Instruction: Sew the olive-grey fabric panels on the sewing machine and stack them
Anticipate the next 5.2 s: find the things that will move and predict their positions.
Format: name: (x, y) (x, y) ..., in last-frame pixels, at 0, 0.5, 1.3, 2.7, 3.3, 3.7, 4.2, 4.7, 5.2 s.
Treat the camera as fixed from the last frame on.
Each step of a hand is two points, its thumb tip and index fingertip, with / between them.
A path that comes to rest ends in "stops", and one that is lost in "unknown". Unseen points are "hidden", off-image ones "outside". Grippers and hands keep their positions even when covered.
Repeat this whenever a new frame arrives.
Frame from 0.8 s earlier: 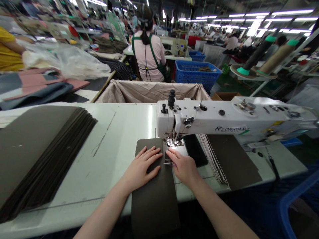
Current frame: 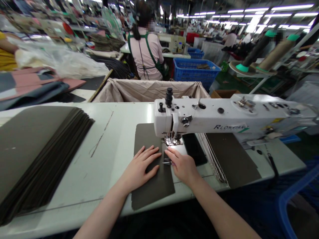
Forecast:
olive-grey fabric panel: (152, 157) (150, 142) (147, 127) (146, 123) (146, 123) (122, 176) (135, 184) (138, 196) (139, 196)
small thread snips: (168, 163) (168, 163) (168, 163) (167, 162) (170, 161) (169, 164) (200, 219) (198, 220) (194, 213)
left hand: (157, 166)/(163, 155) (156, 166)/(162, 155) (157, 165)/(162, 153) (158, 164)/(161, 147) (157, 160)/(156, 144) (120, 177)/(124, 162) (133, 181)/(143, 170) (175, 206)/(182, 200) (180, 209)/(182, 206)
right hand: (174, 161)/(166, 151) (174, 162)/(166, 151) (175, 163)/(166, 151) (174, 163)/(165, 152) (174, 163)/(166, 153) (175, 166)/(168, 157) (206, 219)/(196, 195) (202, 223)/(196, 198) (197, 220)/(196, 216)

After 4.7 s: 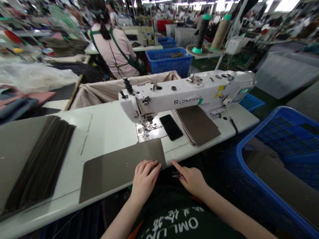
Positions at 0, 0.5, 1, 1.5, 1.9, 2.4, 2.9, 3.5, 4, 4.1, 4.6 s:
olive-grey fabric panel: (124, 169) (124, 168) (124, 168) (124, 177) (20, 164) (8, 169) outside (7, 165) stops
olive-grey fabric panel: (197, 124) (197, 124) (197, 124) (197, 124) (197, 124) (198, 126) (197, 124) (139, 180) (133, 170) (136, 170) (139, 166)
small thread snips: (178, 176) (173, 171) (167, 168) (167, 173) (192, 162) (201, 150) (205, 146) (154, 176) (146, 141) stops
left hand: (157, 171)/(162, 165) (160, 171)/(163, 169) (160, 175)/(162, 173) (126, 164)/(120, 155) outside outside (52, 150)/(30, 139) (134, 160)/(124, 144) (132, 161)/(133, 147) (134, 157)/(135, 143) (141, 151)/(141, 136)
right hand: (182, 178)/(174, 162) (175, 175)/(176, 174) (170, 170)/(171, 173) (171, 174)/(163, 159) (189, 161)/(185, 148) (200, 149)/(194, 137) (209, 145)/(201, 137) (145, 182)/(139, 178) (148, 142)/(143, 134) stops

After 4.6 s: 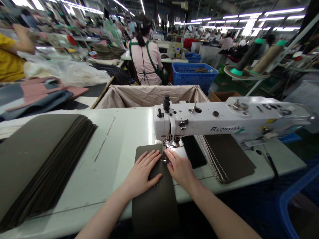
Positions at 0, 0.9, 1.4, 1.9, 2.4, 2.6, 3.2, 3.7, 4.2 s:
olive-grey fabric panel: (154, 191) (154, 189) (154, 185) (153, 173) (152, 159) (151, 155) (149, 141) (147, 131) (147, 127)

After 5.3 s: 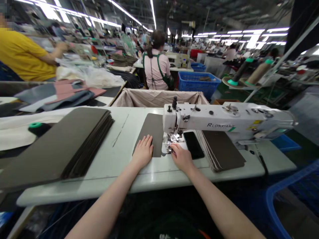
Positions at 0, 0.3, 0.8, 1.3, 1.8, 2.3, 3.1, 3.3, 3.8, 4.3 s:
olive-grey fabric panel: (151, 134) (142, 157) (135, 170) (151, 168) (152, 169) (151, 167) (150, 165) (149, 164) (148, 164) (155, 169)
small thread snips: (171, 151) (172, 151) (193, 173) (198, 188) (194, 187) (192, 186) (189, 184) (190, 182) (188, 183) (209, 173)
left hand: (152, 145)/(152, 137) (139, 171)/(140, 162) (135, 192)/(146, 171) (164, 186)/(167, 176) (185, 185)/(185, 185) (184, 181)/(185, 182) (185, 182)/(185, 182) (184, 182)/(184, 182) (159, 188)/(162, 190) (119, 177)/(122, 169)
right hand: (173, 152)/(170, 146) (173, 153)/(170, 147) (192, 173)/(186, 167) (196, 190)/(196, 192) (194, 193)/(196, 194) (194, 191)/(195, 193) (190, 188)/(191, 191) (192, 186)/(192, 190) (188, 186)/(185, 172) (202, 171)/(201, 174)

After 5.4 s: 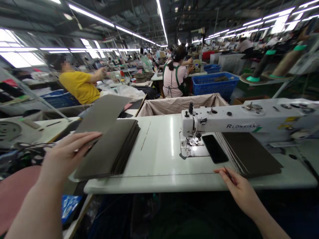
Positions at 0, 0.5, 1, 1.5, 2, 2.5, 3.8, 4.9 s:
olive-grey fabric panel: (100, 121) (108, 143) (107, 145) stops
olive-grey fabric panel: (251, 153) (251, 153) (250, 151) (225, 168) (175, 189) (180, 170) (181, 170) hidden
small thread snips: (229, 176) (249, 179) (262, 180) (215, 215) (192, 156) stops
left hand: (96, 149)/(101, 141) (107, 168)/(109, 157) (118, 165)/(120, 153) (176, 168)/(182, 158) (174, 175)/(177, 161) (185, 160)/(186, 149) (186, 158)/(187, 146) unknown
right hand: (222, 174)/(216, 171) (240, 174)/(236, 169) (259, 177)/(249, 169) (217, 212)/(215, 208) (194, 159)/(190, 152) (195, 155)/(190, 146) stops

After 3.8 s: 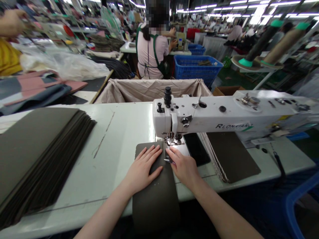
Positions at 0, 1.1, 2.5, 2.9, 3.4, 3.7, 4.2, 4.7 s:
olive-grey fabric panel: (155, 186) hidden (148, 133) (148, 125) (146, 124) (146, 123) (147, 124) (145, 136)

